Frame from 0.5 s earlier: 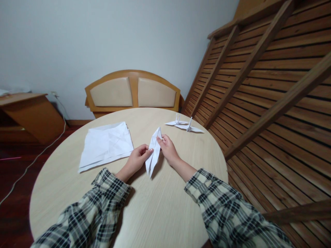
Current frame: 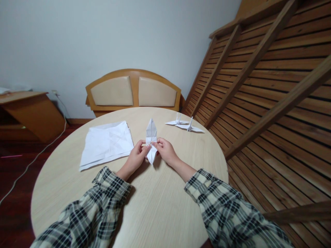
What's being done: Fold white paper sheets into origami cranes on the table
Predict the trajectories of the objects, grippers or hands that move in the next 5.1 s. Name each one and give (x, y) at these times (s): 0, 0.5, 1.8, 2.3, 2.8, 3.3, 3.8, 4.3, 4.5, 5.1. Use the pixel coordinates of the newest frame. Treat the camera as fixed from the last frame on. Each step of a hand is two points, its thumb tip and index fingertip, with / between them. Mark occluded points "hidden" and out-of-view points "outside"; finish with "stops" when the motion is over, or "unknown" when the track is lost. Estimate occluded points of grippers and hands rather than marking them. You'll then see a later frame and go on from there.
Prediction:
white origami paper with creases: (151, 141) (150, 138) (147, 142) (150, 144) (149, 144) (146, 146) (149, 143) (149, 139) (149, 141) (150, 143)
left hand: (151, 146)/(151, 145) (150, 145)/(148, 142) (148, 144)/(145, 140) (149, 145)/(148, 141) (145, 144)/(146, 144) (142, 141)/(144, 144) (144, 145)/(139, 140) (148, 144)/(151, 142) (146, 143)/(148, 142) (148, 145)/(149, 146)
right hand: (151, 142)/(155, 146) (150, 142)/(150, 146) (148, 149)/(152, 154) (153, 147)/(155, 140) (156, 145)/(155, 139) (152, 147)/(152, 144) (152, 145)/(156, 143) (150, 146)/(147, 143) (152, 144)/(152, 140) (153, 146)/(156, 139)

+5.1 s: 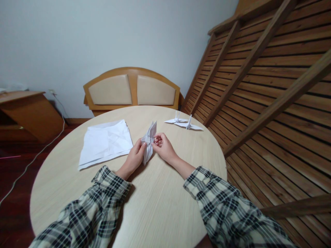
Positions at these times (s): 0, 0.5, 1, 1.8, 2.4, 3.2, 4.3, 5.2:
white origami paper with creases: (149, 141) (147, 140) (146, 139) (155, 134) (153, 135) (147, 141) (144, 145) (146, 138)
left hand: (147, 143)/(148, 145) (143, 142)/(143, 145) (142, 140)/(142, 142) (149, 143)/(148, 140) (148, 144)/(140, 132) (141, 140)/(143, 138) (142, 143)/(138, 144) (147, 146)/(145, 141)
right hand: (152, 144)/(155, 138) (153, 142)/(154, 137) (150, 142)/(150, 142) (159, 135)/(160, 137) (156, 137)/(158, 137) (152, 142)/(154, 132) (152, 147)/(149, 134) (154, 140)/(154, 141)

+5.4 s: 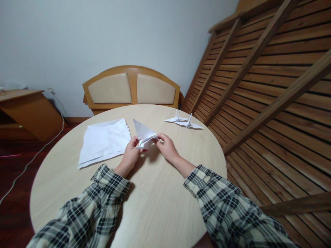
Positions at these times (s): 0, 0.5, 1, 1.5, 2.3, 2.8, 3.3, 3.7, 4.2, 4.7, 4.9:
white origami paper with creases: (145, 136) (143, 136) (144, 136) (141, 136) (145, 138) (147, 139) (151, 140) (153, 140) (153, 139) (154, 139) (152, 136)
left hand: (147, 145)/(144, 141) (141, 138)/(141, 140) (134, 135)/(136, 139) (132, 135)/(133, 140) (134, 136)/(135, 139) (134, 136)/(133, 139) (136, 136)/(136, 139) stops
right hand: (154, 140)/(154, 141) (155, 137)/(156, 139) (159, 137)/(159, 133) (153, 141)/(155, 132) (157, 134)/(156, 134) (164, 129)/(162, 134) (167, 128)/(167, 129) (170, 126)/(170, 130) (173, 126)/(170, 125) (179, 123)/(171, 126) (166, 129)/(163, 130)

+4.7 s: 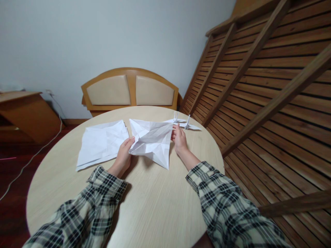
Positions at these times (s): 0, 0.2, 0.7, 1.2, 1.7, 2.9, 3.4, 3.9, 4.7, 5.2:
white origami paper with creases: (152, 140) (150, 137) (152, 136) (152, 135) (152, 138) (103, 142) (96, 141) (95, 145) stops
white origami crane: (187, 126) (187, 126) (187, 126) (187, 126) (187, 126) (187, 126) (188, 125) (177, 131) (148, 147) (146, 149)
stack of white paper sheets: (102, 144) (102, 144) (102, 144) (102, 144) (102, 144) (105, 146) (98, 146) (95, 147) stops
left hand: (138, 138)/(137, 140) (136, 138)/(136, 139) (140, 137)/(137, 136) (138, 139)/(139, 141) (133, 134)/(133, 143) (109, 138)/(103, 132) (117, 143)/(113, 139) (147, 146)/(148, 139) (142, 138)/(145, 139) (139, 137)/(142, 138)
right hand: (177, 124)/(170, 127) (164, 130)/(161, 131) (164, 130)/(164, 132) (168, 127)/(167, 133) (174, 124)/(169, 130) (181, 130)/(185, 125) (181, 129)/(187, 124) unknown

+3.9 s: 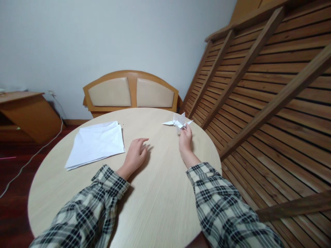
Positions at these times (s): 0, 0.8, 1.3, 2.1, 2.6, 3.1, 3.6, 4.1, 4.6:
white origami crane: (176, 132) (148, 147) (145, 149) (148, 148) (144, 150) (143, 151) (148, 143) (144, 140) (148, 142)
left hand: (146, 147)/(148, 140) (141, 139)/(145, 140) (139, 138)/(142, 139) (139, 138)/(141, 138) (138, 138)/(139, 139) (138, 138)/(138, 140) (145, 142)/(143, 150) (139, 139)/(140, 144) (143, 141)/(142, 147)

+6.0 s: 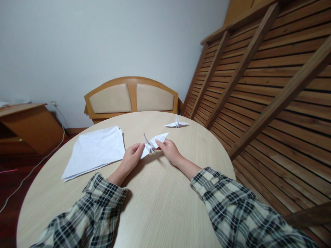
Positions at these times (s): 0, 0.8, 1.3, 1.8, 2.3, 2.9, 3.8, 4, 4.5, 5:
white origami crane: (152, 145) (155, 140) (151, 142) (145, 142) (142, 143) (149, 146) (146, 145) (149, 143) stops
left hand: (145, 144)/(143, 153) (145, 145)/(139, 147) (147, 147)/(144, 144) (142, 144)/(144, 146) (138, 144)/(140, 142) (143, 146)/(143, 145) (151, 149)/(147, 144) (151, 149)/(146, 143) (148, 147)/(144, 145) (148, 148)/(147, 145)
right hand: (155, 141)/(154, 146) (161, 136)/(159, 141) (155, 140)/(154, 145) (149, 151)/(148, 147) (153, 145)/(153, 144) (154, 147)/(154, 147) (155, 149)/(154, 149) (154, 149)/(153, 148) (153, 147)/(153, 146) (153, 145)/(153, 145)

